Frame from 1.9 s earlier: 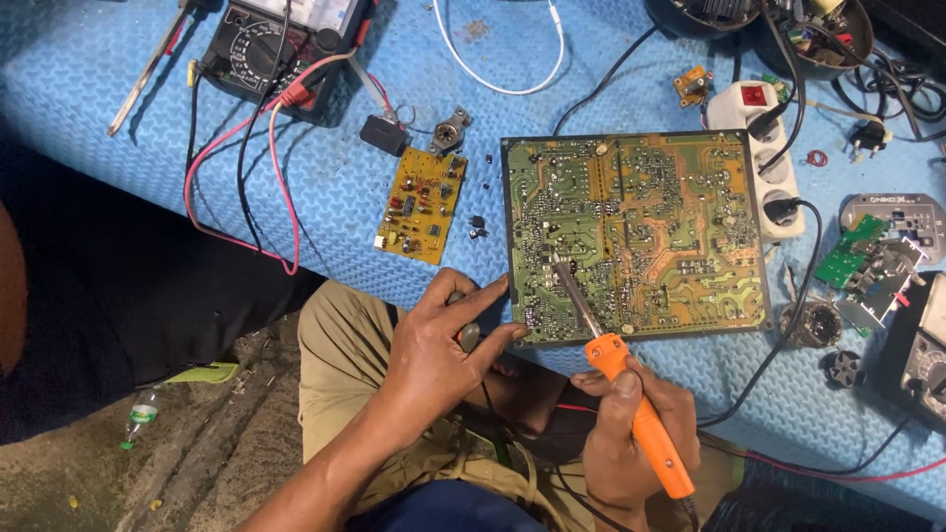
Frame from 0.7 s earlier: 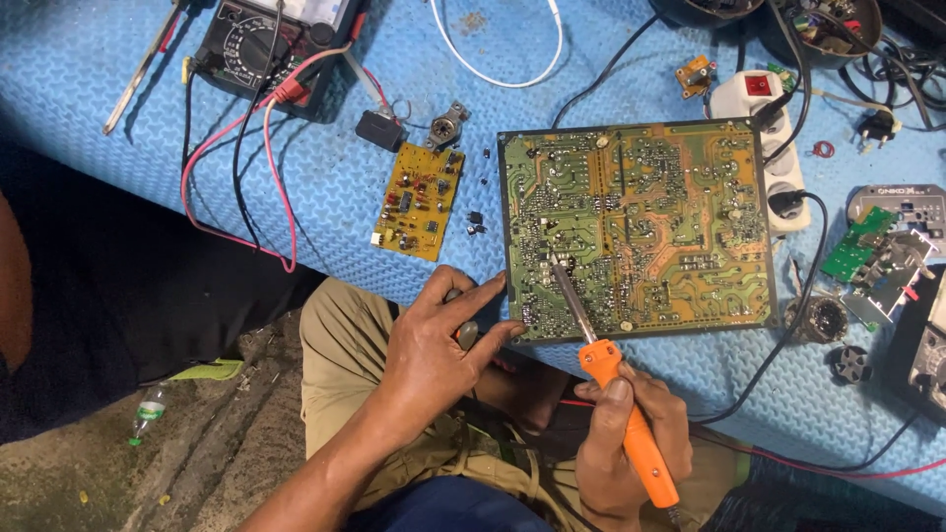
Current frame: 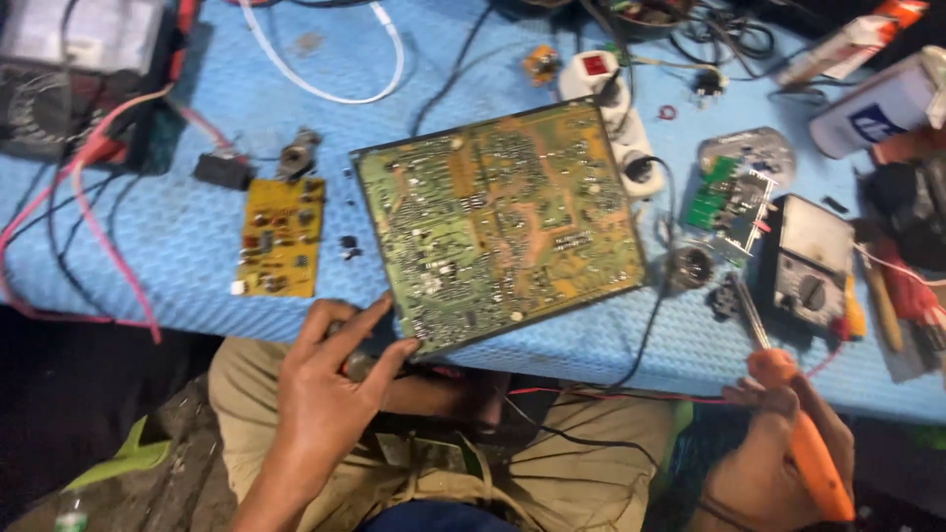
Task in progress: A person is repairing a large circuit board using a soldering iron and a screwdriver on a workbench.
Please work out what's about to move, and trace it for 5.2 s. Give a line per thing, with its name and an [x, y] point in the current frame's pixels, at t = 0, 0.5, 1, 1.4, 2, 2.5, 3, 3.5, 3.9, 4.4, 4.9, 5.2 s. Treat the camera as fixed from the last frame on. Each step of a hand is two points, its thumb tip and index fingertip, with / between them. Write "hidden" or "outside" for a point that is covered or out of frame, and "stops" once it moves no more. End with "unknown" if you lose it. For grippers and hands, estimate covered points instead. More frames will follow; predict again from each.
orange soldering iron: [791, 406] [807, 358] [806, 349] [801, 349] [799, 372] [584, 379] [520, 380] [505, 387] [507, 391] [500, 391] stops
right hand: [782, 392]/[784, 370] [814, 338]/[802, 348] [812, 328]/[806, 339] [807, 326]/[800, 341] [785, 352]/[764, 336] [592, 371]/[579, 356] [519, 378]/[524, 354] [499, 386]/[510, 366] [504, 394]/[517, 368] [496, 392]/[506, 371] stops

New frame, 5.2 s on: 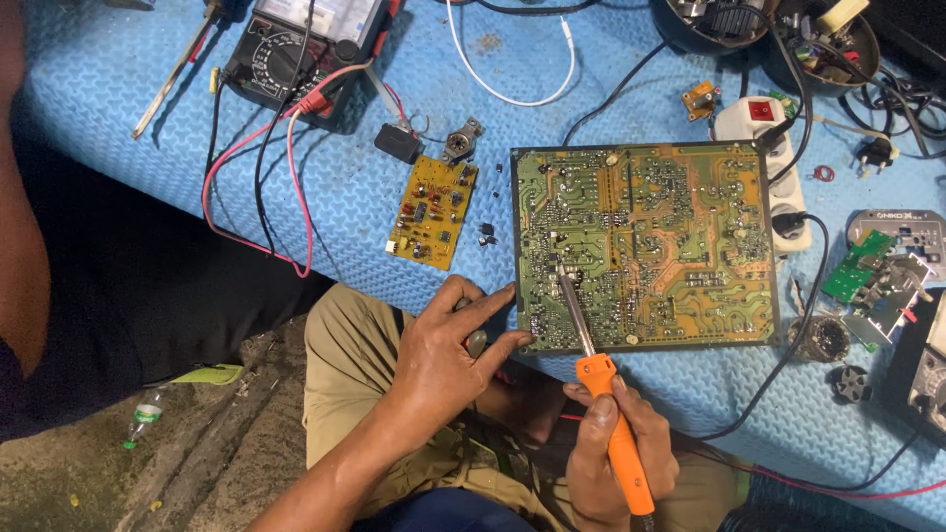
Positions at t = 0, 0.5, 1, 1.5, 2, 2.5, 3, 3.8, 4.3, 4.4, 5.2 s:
orange soldering iron: [609, 403] [609, 405] [608, 405] [608, 404] [607, 406] [607, 406] [613, 404] [625, 404] stops
orange-handled screwdriver: hidden hidden hidden hidden hidden hidden hidden [506, 236] [629, 193] [638, 193] [632, 201]
left hand: [521, 339]/[514, 288] [519, 338]/[514, 287] [519, 338]/[513, 288] [520, 339]/[513, 287] [520, 338]/[513, 286] [519, 338]/[511, 287] [496, 334]/[510, 296] [517, 233]/[521, 89] [652, 195]/[679, 85] [659, 200]/[684, 90] [646, 197]/[682, 105]

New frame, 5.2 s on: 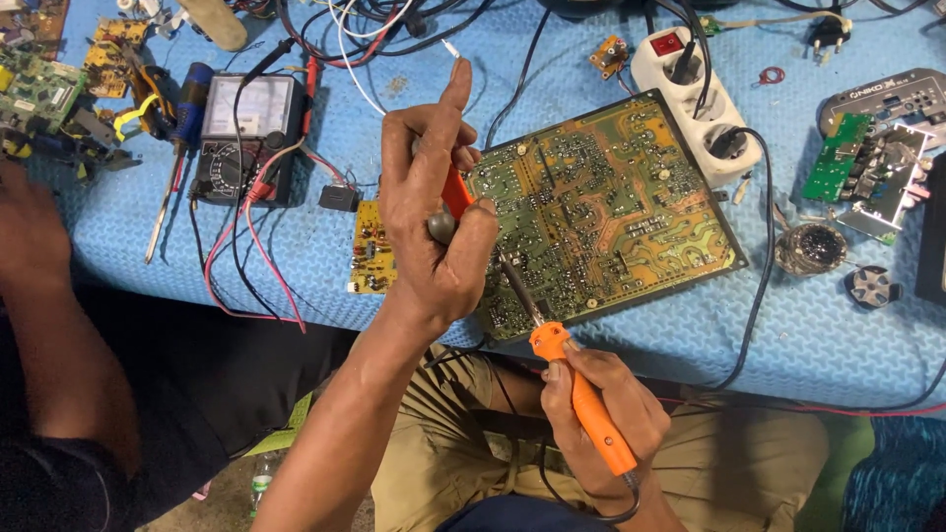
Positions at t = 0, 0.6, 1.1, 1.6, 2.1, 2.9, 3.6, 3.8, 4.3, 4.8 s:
orange soldering iron: [569, 369] [571, 373] [569, 373] [568, 373] [577, 367] [581, 367] [540, 394] [527, 385] [520, 384] [518, 384]
orange-handled screwdriver: [457, 192] [471, 199] [465, 195] [438, 196] [432, 213] [428, 230] [451, 193] [450, 192] [446, 188] [450, 183]
left hand: [473, 184]/[454, 101] [497, 186]/[482, 109] [487, 176]/[505, 127] [452, 184]/[474, 136] [423, 194]/[436, 148] [398, 208]/[399, 168] [471, 155]/[478, 114] [469, 155]/[473, 115] [464, 155]/[470, 115] [467, 151]/[477, 111]
right hand: [557, 367]/[567, 367] [559, 370]/[569, 369] [557, 369]/[568, 369] [557, 367]/[567, 368] [567, 365]/[577, 358] [571, 365]/[581, 355] [529, 390]/[543, 378] [512, 378]/[528, 367] [505, 374]/[520, 365] [506, 375]/[519, 366]

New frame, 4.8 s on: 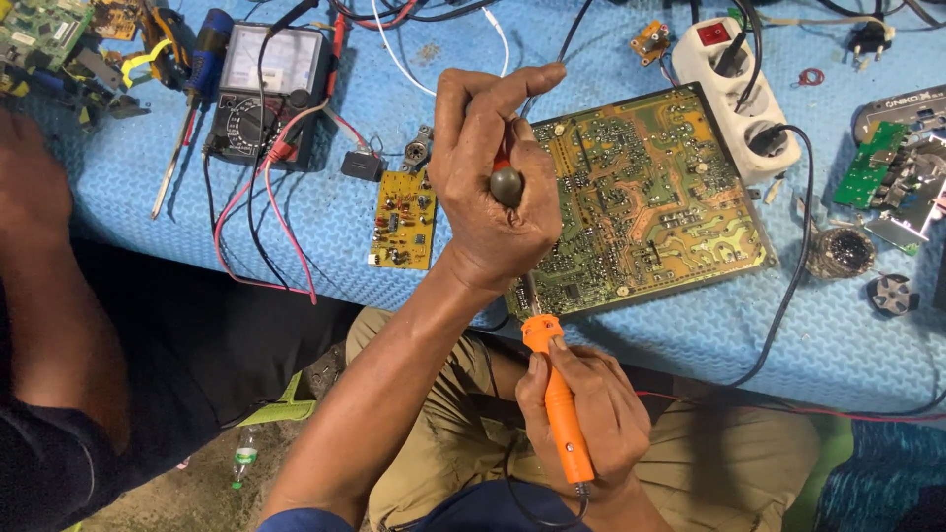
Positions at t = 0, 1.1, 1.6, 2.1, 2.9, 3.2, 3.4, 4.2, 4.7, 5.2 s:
orange soldering iron: [553, 368] [558, 365] [561, 366] [562, 365] [559, 366] [557, 368] [554, 371] [558, 369] [626, 417] outside
orange-handled screwdriver: [503, 154] [517, 146] [537, 141] [547, 138] [560, 132] [565, 131] [569, 132] [527, 141] [543, 142] [529, 131]
left hand: [523, 122]/[544, 78] [540, 117]/[562, 75] [556, 108]/[590, 68] [569, 103]/[602, 67] [589, 109]/[615, 72] [596, 108]/[622, 69] [599, 111]/[625, 71] [571, 128]/[595, 109] [577, 131]/[606, 116] [571, 117]/[581, 132]
right hand: [539, 358]/[555, 349] [546, 354]/[563, 347] [548, 358]/[564, 346] [550, 355]/[565, 342] [543, 359]/[562, 347] [540, 359]/[561, 352] [538, 360]/[558, 354] [544, 358]/[562, 351] [614, 434]/[622, 394] outside

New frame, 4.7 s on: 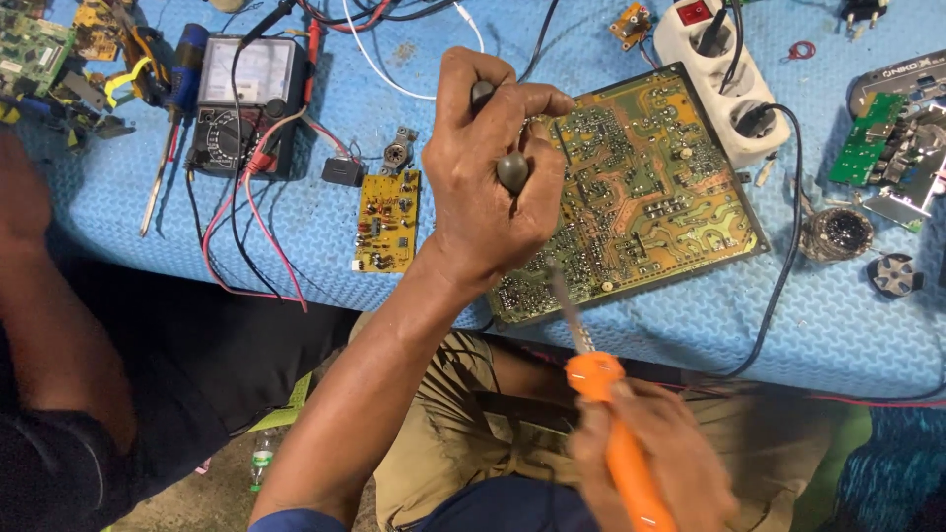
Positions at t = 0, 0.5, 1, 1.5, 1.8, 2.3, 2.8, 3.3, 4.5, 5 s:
orange soldering iron: [610, 414] outside outside [571, 410] [532, 384] [527, 375] [526, 375] [534, 378] [575, 370] [579, 366]
orange-handled screwdriver: [503, 139] [484, 129] [501, 114] [518, 110] [517, 113] [528, 114] [552, 112] [560, 106] [523, 118] [519, 120]
left hand: [536, 125]/[565, 109] [526, 112]/[539, 127] [533, 99]/[565, 91] [565, 101]/[580, 81] [563, 104]/[579, 84] [576, 107]/[589, 89] [598, 114]/[608, 100] [611, 107]/[613, 96] [567, 109]/[590, 105] [561, 110]/[583, 105]
right hand: [599, 431]/[606, 391] outside outside/[927, 317] [561, 410]/[564, 389] [518, 377]/[524, 358] [511, 364]/[519, 349] [513, 364]/[517, 349] [517, 369]/[528, 354] [563, 363]/[570, 348] [569, 359]/[571, 351]

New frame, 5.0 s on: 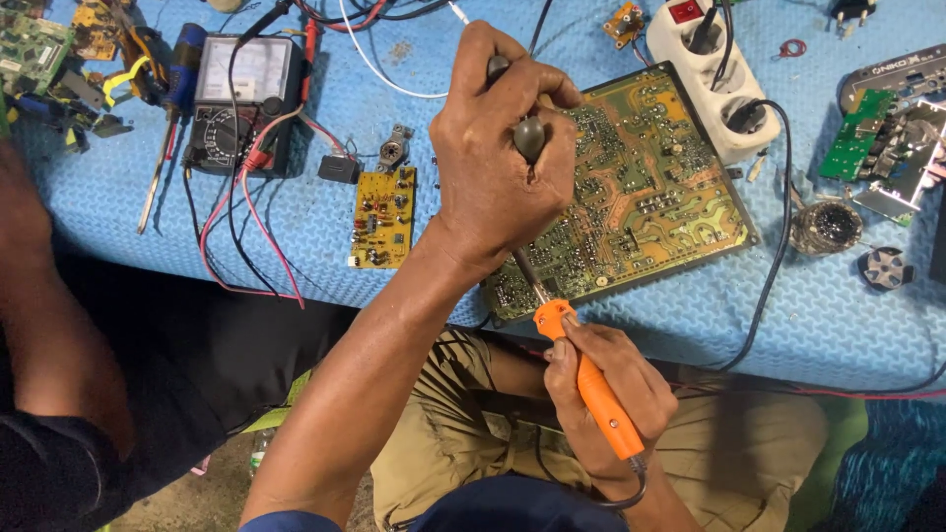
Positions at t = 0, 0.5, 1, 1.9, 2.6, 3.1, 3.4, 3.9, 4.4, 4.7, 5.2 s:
orange soldering iron: [573, 350] [571, 354] [577, 350] [579, 349] [580, 349] [578, 351] [578, 351] [579, 350] [577, 349] [584, 362] [541, 363]
orange-handled screwdriver: [513, 109] [491, 119] [465, 127] [466, 154] [476, 156] [480, 156] [480, 158] [445, 172] [441, 189] [437, 188] [430, 162]
left hand: [554, 99]/[575, 94] [525, 103]/[556, 100] [503, 110]/[534, 104] [498, 137]/[523, 115] [503, 135]/[533, 120] [507, 136]/[538, 119] [506, 137]/[532, 116] [455, 145]/[494, 124] [424, 158]/[458, 130] [421, 148]/[457, 122] [444, 132]/[486, 110]
right hand: [564, 344]/[566, 336] [559, 348]/[564, 336] [566, 346]/[573, 333] [573, 343]/[577, 328] [570, 344]/[577, 331] [569, 348]/[574, 334] [568, 350]/[577, 334] [569, 347]/[576, 334] [568, 348]/[575, 332] [572, 361]/[578, 343] [524, 358]/[534, 343]

